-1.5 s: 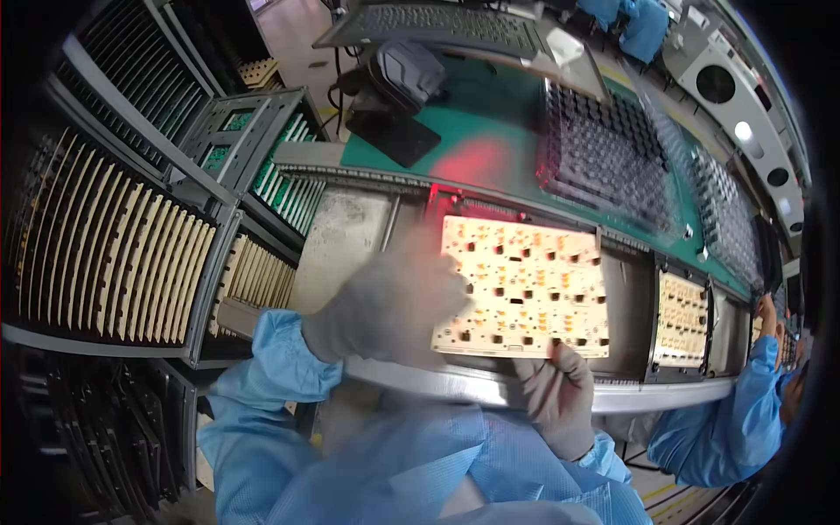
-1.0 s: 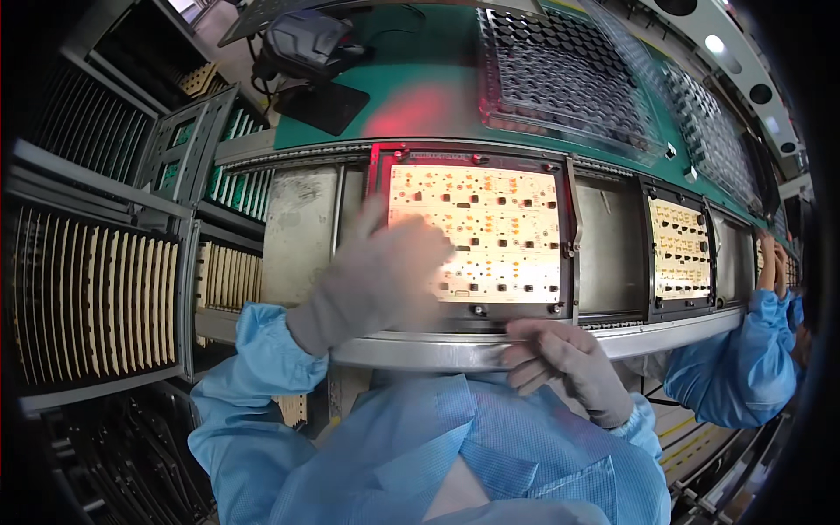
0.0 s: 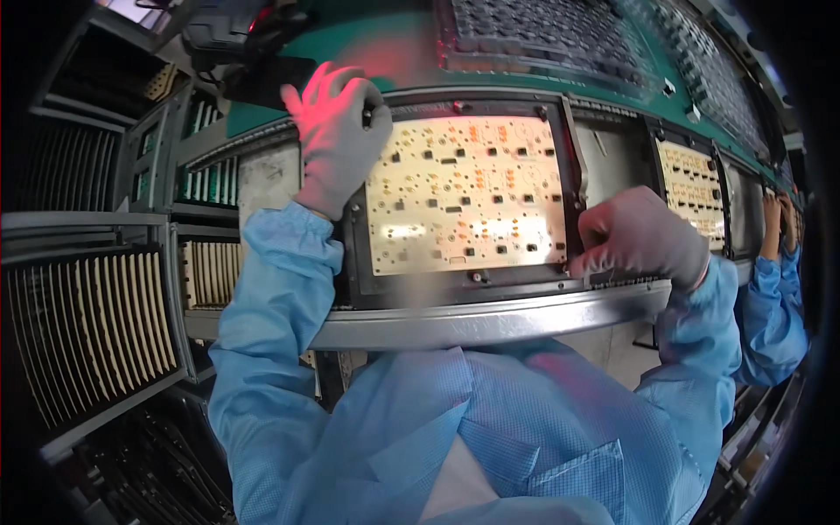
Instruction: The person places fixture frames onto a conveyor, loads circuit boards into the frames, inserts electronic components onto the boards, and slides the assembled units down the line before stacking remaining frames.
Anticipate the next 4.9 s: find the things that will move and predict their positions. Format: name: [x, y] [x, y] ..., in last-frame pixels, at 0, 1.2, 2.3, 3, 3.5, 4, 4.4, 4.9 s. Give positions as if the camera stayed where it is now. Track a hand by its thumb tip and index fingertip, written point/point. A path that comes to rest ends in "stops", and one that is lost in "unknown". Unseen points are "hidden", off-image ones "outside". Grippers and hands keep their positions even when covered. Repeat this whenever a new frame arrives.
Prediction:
cream circuit board: [466, 193] [521, 193] stops
black fixture frame: [466, 197] [521, 196] stops
left hand: [385, 108]/[371, 103] [387, 288]/[392, 267] [410, 178]/[400, 132] [405, 170]/[397, 126] [409, 201]/[397, 155] [404, 203]/[397, 154] [395, 195]/[384, 149] [374, 194]/[371, 146]
right hand: [572, 270]/[598, 251] outside [592, 140]/[562, 109] [588, 136]/[553, 117] [596, 127]/[580, 93] [603, 10]/[616, 18] [606, 13]/[617, 17] [607, 197]/[614, 174]

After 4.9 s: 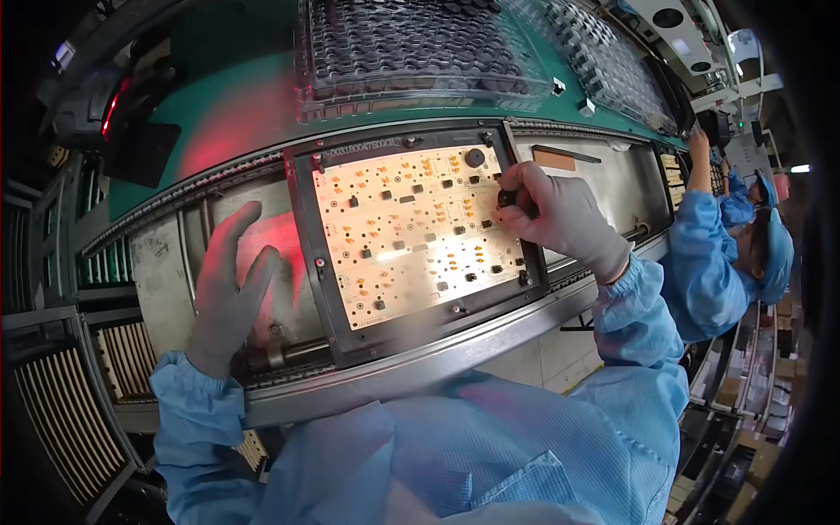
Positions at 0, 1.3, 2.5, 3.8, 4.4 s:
round black component: [507, 198] [524, 198] hidden [636, 183] [636, 183]
right hand: [508, 212]/[512, 187] [512, 207]/[508, 188] [439, 223]/[456, 211] [323, 499]/[258, 459] [343, 177]/[345, 142]

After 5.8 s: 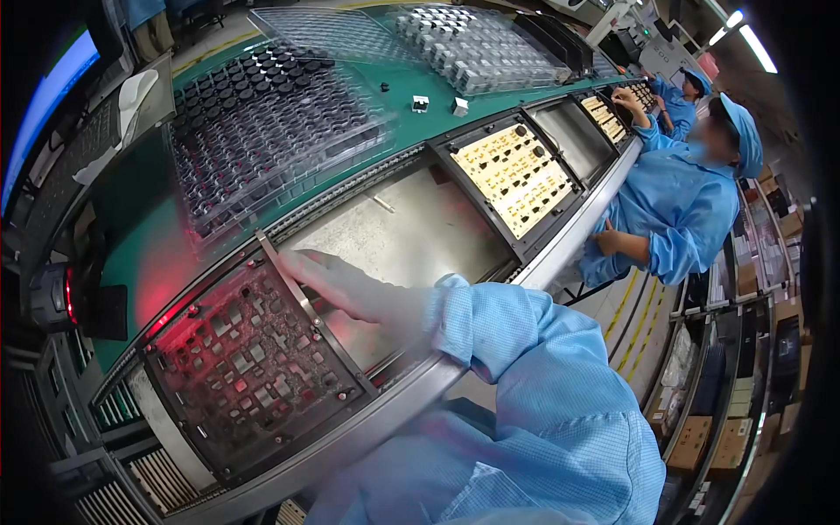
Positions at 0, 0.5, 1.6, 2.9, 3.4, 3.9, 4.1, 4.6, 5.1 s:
black fixture frame: [249, 364] [259, 365] [259, 365] [259, 365] [259, 365] [296, 329] [302, 320] [308, 314] [302, 322]
cream circuit board: hidden hidden [179, 252] [266, 352] [275, 348] [296, 324] [303, 314] [308, 311] [303, 319]
right hand: [288, 249]/[280, 270] [284, 257]/[298, 248] [262, 250]/[217, 241] [367, 352]/[325, 352] [430, 315]/[411, 302] [327, 190]/[333, 178] [338, 190]/[356, 179] [304, 282]/[293, 243] [442, 334]/[428, 306]

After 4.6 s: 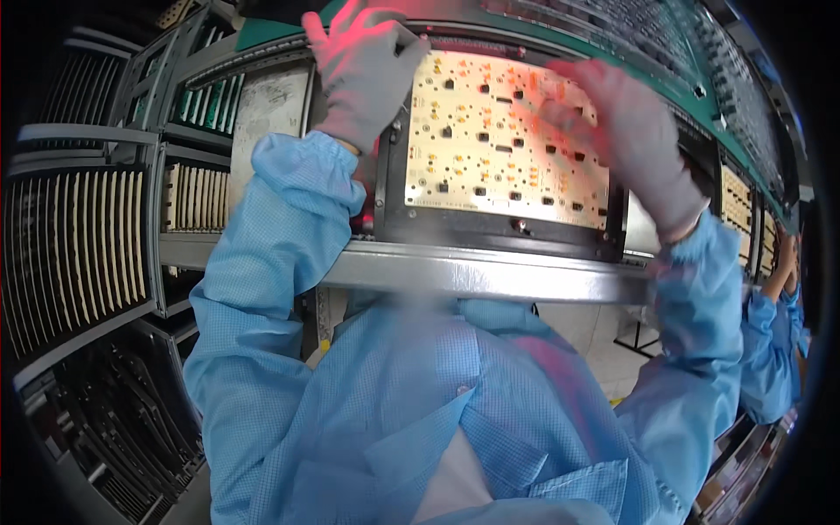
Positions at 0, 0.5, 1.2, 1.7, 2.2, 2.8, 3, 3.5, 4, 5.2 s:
black fixture frame: [507, 140] [519, 141] [523, 136] [533, 149] [548, 143] [560, 146] [552, 139] [584, 152] stops
cream circuit board: [509, 138] [523, 135] [525, 135] [535, 147] [551, 142] [563, 145] [554, 137] [586, 151] stops
round black component: hidden hidden hidden hidden hidden hidden [662, 69] [620, 107] [617, 99] [650, 113]
left hand: [423, 42]/[411, 43] [401, 215]/[418, 196] [428, 183]/[432, 162] [419, 149]/[417, 137] [441, 135]/[439, 120] [439, 133]/[437, 122] [440, 144]/[453, 104] [436, 148]/[452, 95] [428, 146]/[444, 97] [600, 408]/[668, 415]
right hand: [551, 108]/[563, 75] [605, 257]/[613, 225] [636, 1]/outside outside outside outside [643, 79]/[636, 61] [632, 129]/[611, 84] [629, 124]/[609, 69] unknown

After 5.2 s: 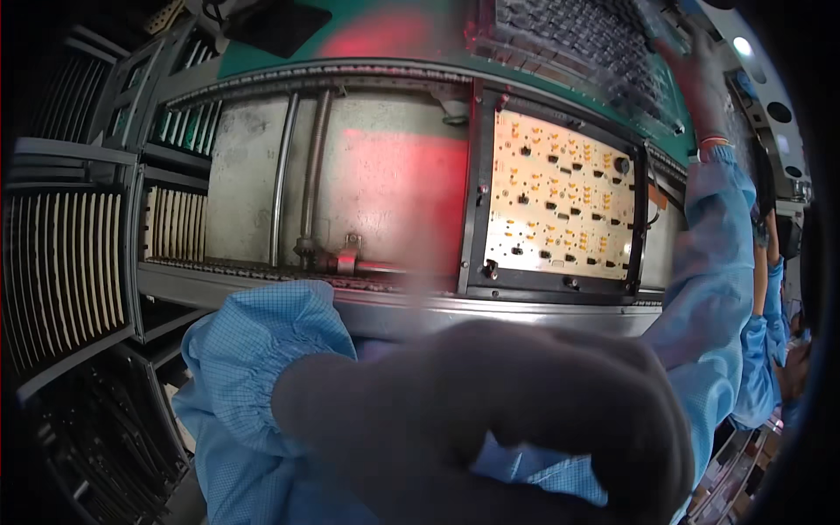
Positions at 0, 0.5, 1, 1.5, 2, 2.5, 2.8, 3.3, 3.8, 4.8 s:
round black component: hidden hidden hidden hidden hidden [667, 167] [639, 215] [643, 218] [648, 218] [653, 222]
empty clear plastic tray: [676, 33] [693, 15] [656, 0] stops
left hand: [612, 479]/[658, 477] [453, 220]/[474, 184] [448, 227]/[465, 190] [457, 237]/[474, 176] [477, 182]/[468, 100] [465, 210]/[472, 141] [467, 213]/[480, 149] [464, 213]/[475, 152] [467, 222]/[484, 161] [469, 222]/[488, 161]
right hand: [664, 35]/[680, 17] [705, 37]/[710, 42] [657, 79]/[662, 89] [611, 32]/[631, 52] [619, 35]/[626, 41] [662, 167]/[657, 163] [642, 223]/[643, 206] [633, 224]/[634, 205] [647, 226]/[646, 206] [655, 229]/[654, 212]

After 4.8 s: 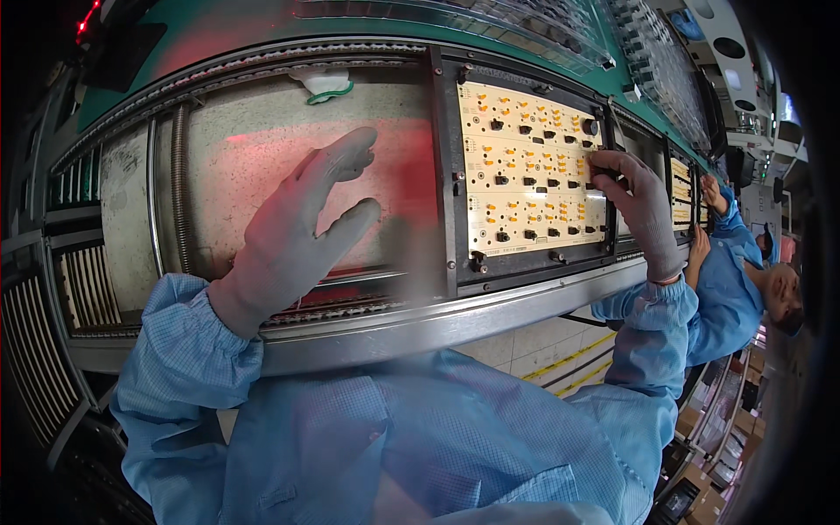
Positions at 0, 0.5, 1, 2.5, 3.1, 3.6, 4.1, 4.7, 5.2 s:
black fixture frame: [535, 172] [535, 172] [535, 172] [543, 184] [620, 175] stops
cream circuit board: [538, 171] [538, 171] [538, 171] [546, 183] [620, 175] stops
black fixture frame: hidden hidden hidden hidden hidden hidden hidden [124, 468] [234, 213]
round black component: [591, 126] [591, 126] [591, 126] [593, 134] hidden hidden hidden [678, 174] [678, 174]
left hand: [361, 214]/[370, 135] [361, 215]/[371, 135] [361, 221]/[363, 146] [335, 230]/[338, 155] [369, 238]/[381, 169] unknown
right hand: [600, 178]/[596, 158] [596, 163]/[596, 159] [614, 80]/[614, 59] [595, 138]/[594, 126] [459, 244]/[447, 202] [373, 185]/[372, 149] [125, 374]/[89, 346] [42, 403]/[27, 318] [377, 76]/[375, 78]

